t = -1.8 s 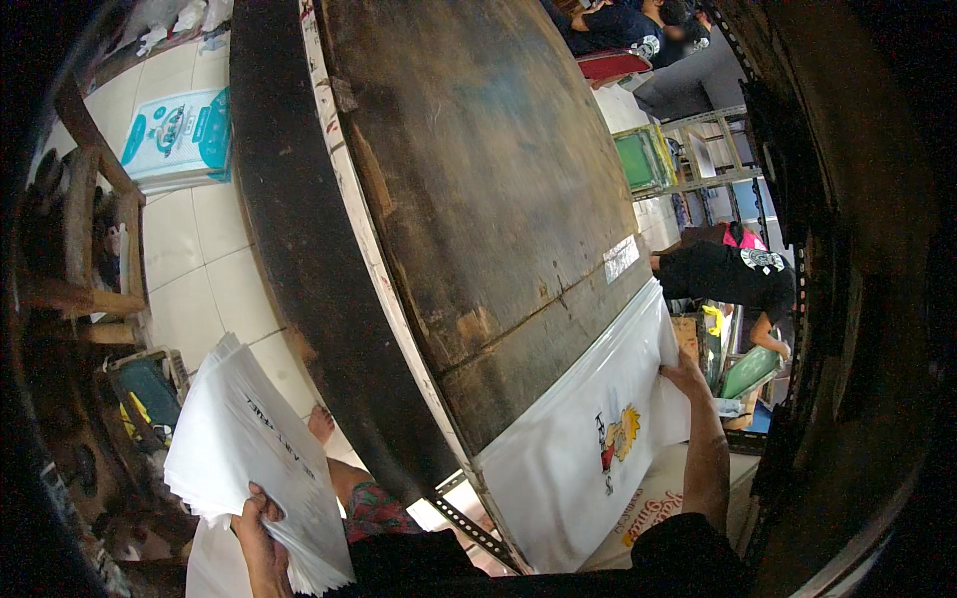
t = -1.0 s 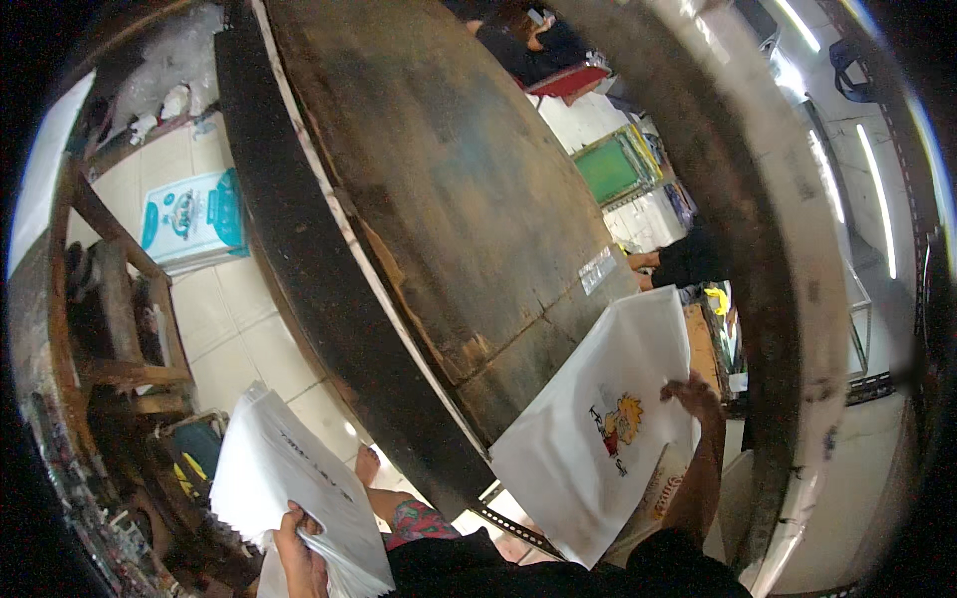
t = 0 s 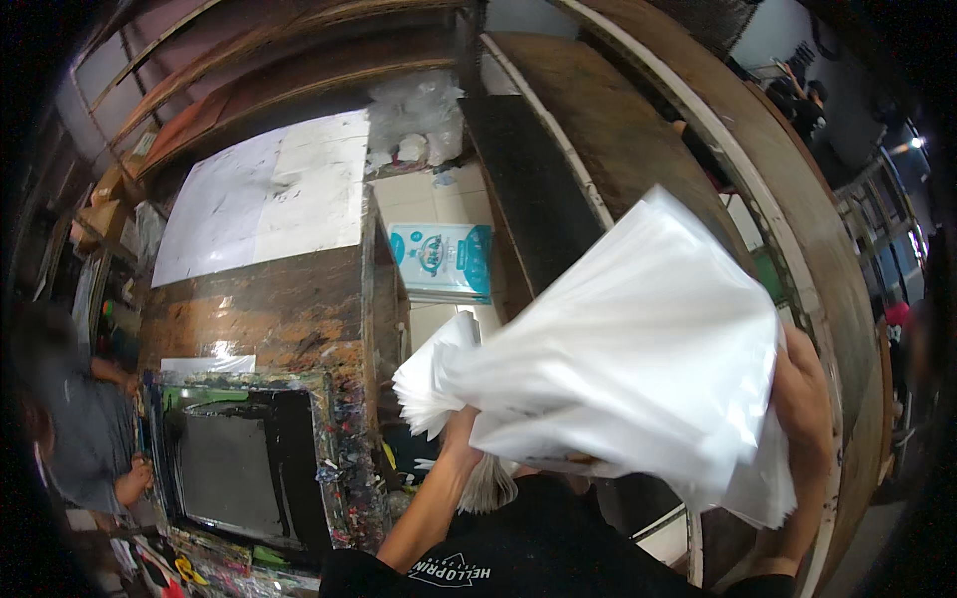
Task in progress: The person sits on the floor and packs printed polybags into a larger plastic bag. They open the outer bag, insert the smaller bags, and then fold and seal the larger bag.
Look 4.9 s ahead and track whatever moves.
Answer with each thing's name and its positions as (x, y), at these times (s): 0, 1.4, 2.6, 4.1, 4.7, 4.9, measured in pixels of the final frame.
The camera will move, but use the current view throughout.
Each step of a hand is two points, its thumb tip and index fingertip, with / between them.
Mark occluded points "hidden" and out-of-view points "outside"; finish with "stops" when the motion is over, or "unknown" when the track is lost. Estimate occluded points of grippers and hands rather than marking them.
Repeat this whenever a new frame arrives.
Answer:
stack of white printed polybags: (441, 386) (437, 181) (373, 111) (323, 153) (340, 176) (333, 187)
left hand: (487, 396)/(495, 388) (456, 154)/(469, 166) (369, 98)/(374, 99) (291, 104)/(294, 104) (312, 155)/(314, 154) (323, 180)/(325, 180)
right hand: (772, 342)/(756, 330) (469, 171)/(465, 163) (402, 94)/(384, 81) (325, 186)/(344, 201) (351, 182)/(356, 193) (333, 185)/(331, 192)

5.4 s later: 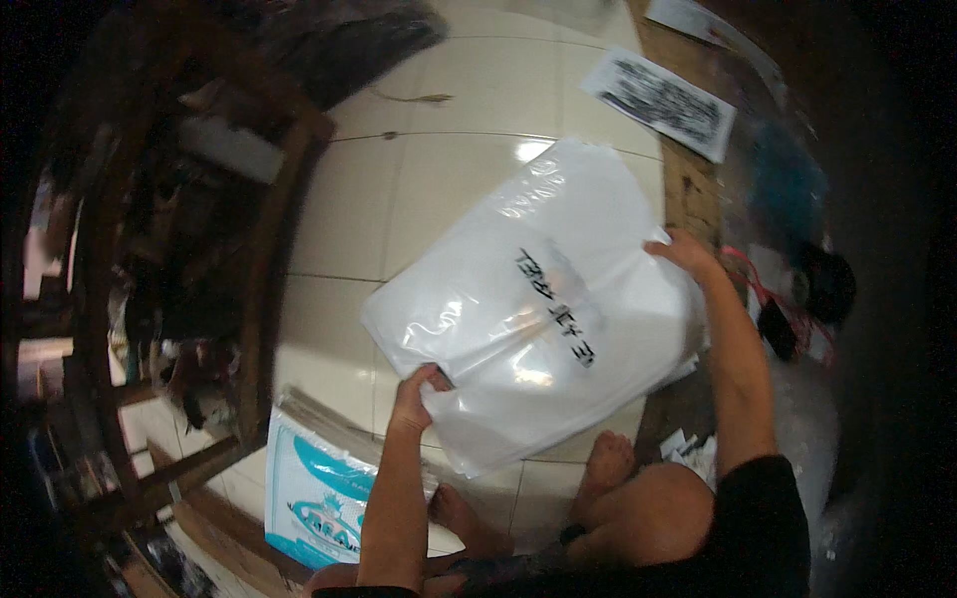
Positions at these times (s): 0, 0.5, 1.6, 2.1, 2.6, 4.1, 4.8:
stack of white printed polybags: (538, 306) (525, 318) (514, 311) (504, 313) (511, 314) (510, 303) (503, 295)
left hand: (429, 362)/(430, 371) (415, 371)/(420, 372) (397, 347)/(400, 350) (390, 350)/(396, 356) (391, 350)/(403, 362) (473, 362)/(435, 332) (563, 259)/(523, 221)
right hand: (650, 251)/(663, 235) (630, 259)/(640, 238) (626, 284)/(638, 241) (600, 344)/(609, 292) (582, 358)/(589, 304) (570, 254)/(569, 200) (562, 266)/(558, 216)

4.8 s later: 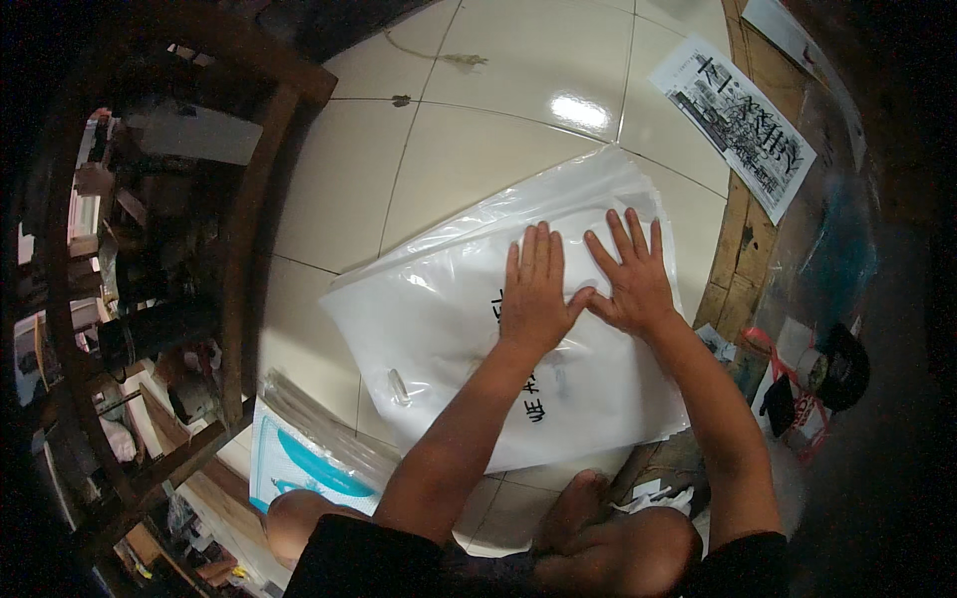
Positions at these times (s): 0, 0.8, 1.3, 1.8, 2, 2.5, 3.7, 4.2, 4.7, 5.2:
stack of white printed polybags: (508, 317) (501, 329) (507, 329) (517, 331) (514, 328) (516, 328) (509, 328) (513, 330) (525, 337) (488, 363)
left hand: (586, 288)/(548, 233) (605, 339)/(581, 282) unknown
right hand: (582, 294)/(591, 233) (594, 287)/(601, 230) (593, 283)/(602, 224) (612, 396)/(634, 348) (605, 397)/(626, 347) (612, 393)/(628, 349) (650, 289)/(669, 261) (648, 291)/(664, 261) (660, 302)/(664, 270) (548, 371)/(579, 318)

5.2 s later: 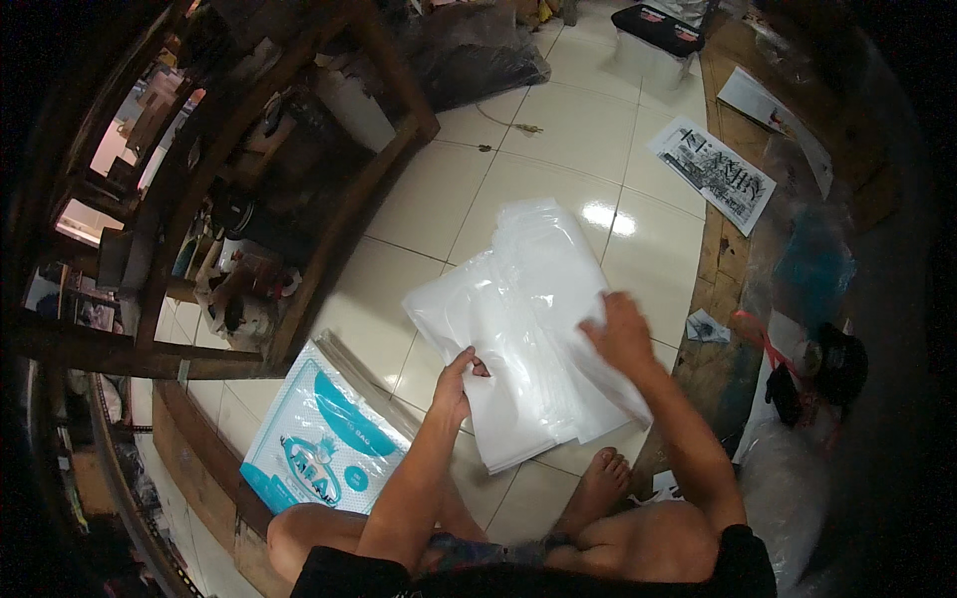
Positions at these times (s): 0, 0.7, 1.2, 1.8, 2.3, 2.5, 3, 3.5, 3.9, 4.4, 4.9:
stack of white printed polybags: (526, 336) (536, 335) (534, 332) (504, 354) (549, 271) (561, 286) (571, 286) (553, 275) (544, 284) (517, 307) (555, 323)
left hand: (471, 348)/(474, 358) (471, 351)/(474, 363) (483, 345)/(486, 351) (491, 360)/(479, 351) (553, 372)/(531, 328) (557, 391)/(540, 339) (552, 387)/(537, 325) (537, 359)/(522, 294) (543, 370)/(519, 293) (535, 354)/(520, 303) (547, 334)/(510, 274)
right hand: (574, 341)/(598, 304) (604, 331)/(626, 303) (583, 315)/(603, 297) (514, 317)/(533, 305) (627, 282)/(616, 241) (653, 291)/(620, 258) (636, 323)/(628, 164) (469, 402)/(454, 258) (484, 436)/(468, 270) (498, 400)/(468, 254) (519, 337)/(521, 194)

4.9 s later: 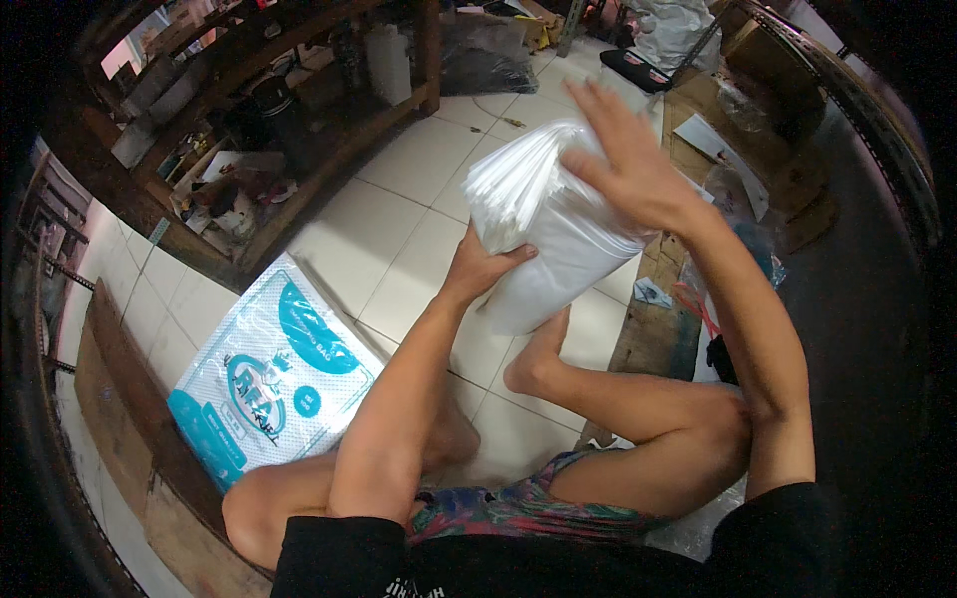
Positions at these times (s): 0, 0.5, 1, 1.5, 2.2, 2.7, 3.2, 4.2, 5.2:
stack of white printed polybags: (550, 224) (533, 222) (540, 249) (553, 236) (544, 228) (546, 232) (552, 229) (549, 229) (536, 232)
left hand: (531, 252)/(501, 208) (518, 287)/(501, 241) (511, 313)/(500, 279) (503, 311)/(491, 273) (509, 278)/(490, 238) (512, 284)/(487, 240) (511, 282)/(492, 236) (509, 282)/(491, 239) (504, 290)/(476, 245)
right hand: (548, 188)/(557, 106) (539, 229)/(547, 137) (535, 209)/(547, 118) (604, 181)/(610, 168) (604, 183)/(606, 164) (587, 184)/(584, 163) (572, 174)/(573, 143) (616, 197)/(626, 180) (579, 209)/(549, 176)

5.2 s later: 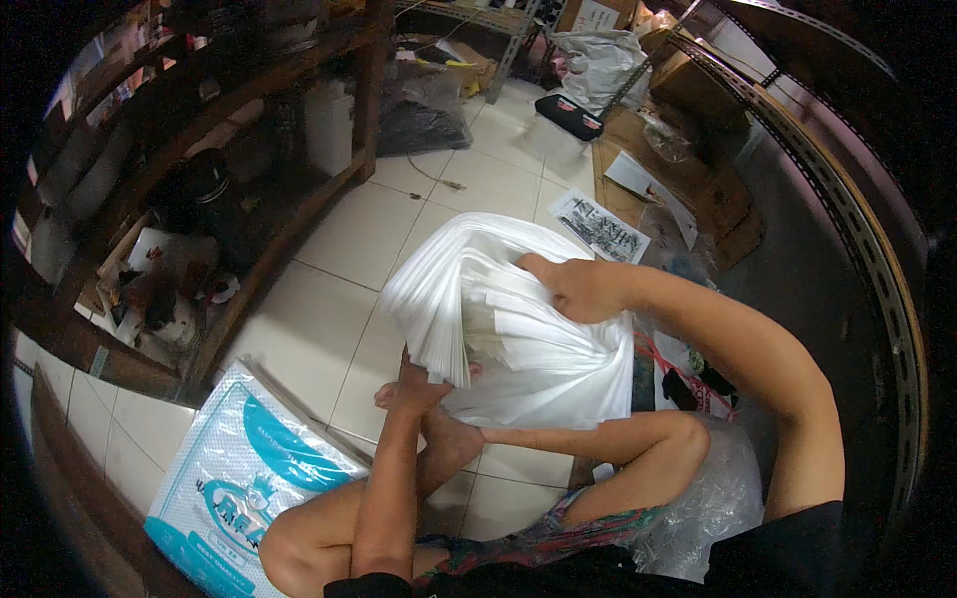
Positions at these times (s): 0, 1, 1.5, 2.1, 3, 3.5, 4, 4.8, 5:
left hand: (481, 374)/(442, 329) (486, 355)/(450, 312) (486, 354)/(449, 314) (482, 357)/(451, 315) (478, 357)/(442, 314) (481, 356)/(449, 317) (479, 354)/(444, 314) (483, 364)/(452, 323) (475, 373)/(445, 336)
right hand: (560, 296)/(524, 261) (571, 299)/(557, 223) (577, 298)/(575, 225) (581, 282)/(571, 229) (548, 279)/(525, 230) (579, 307)/(554, 232) (598, 338)/(559, 300) (510, 352)/(499, 256) (523, 348)/(515, 243)

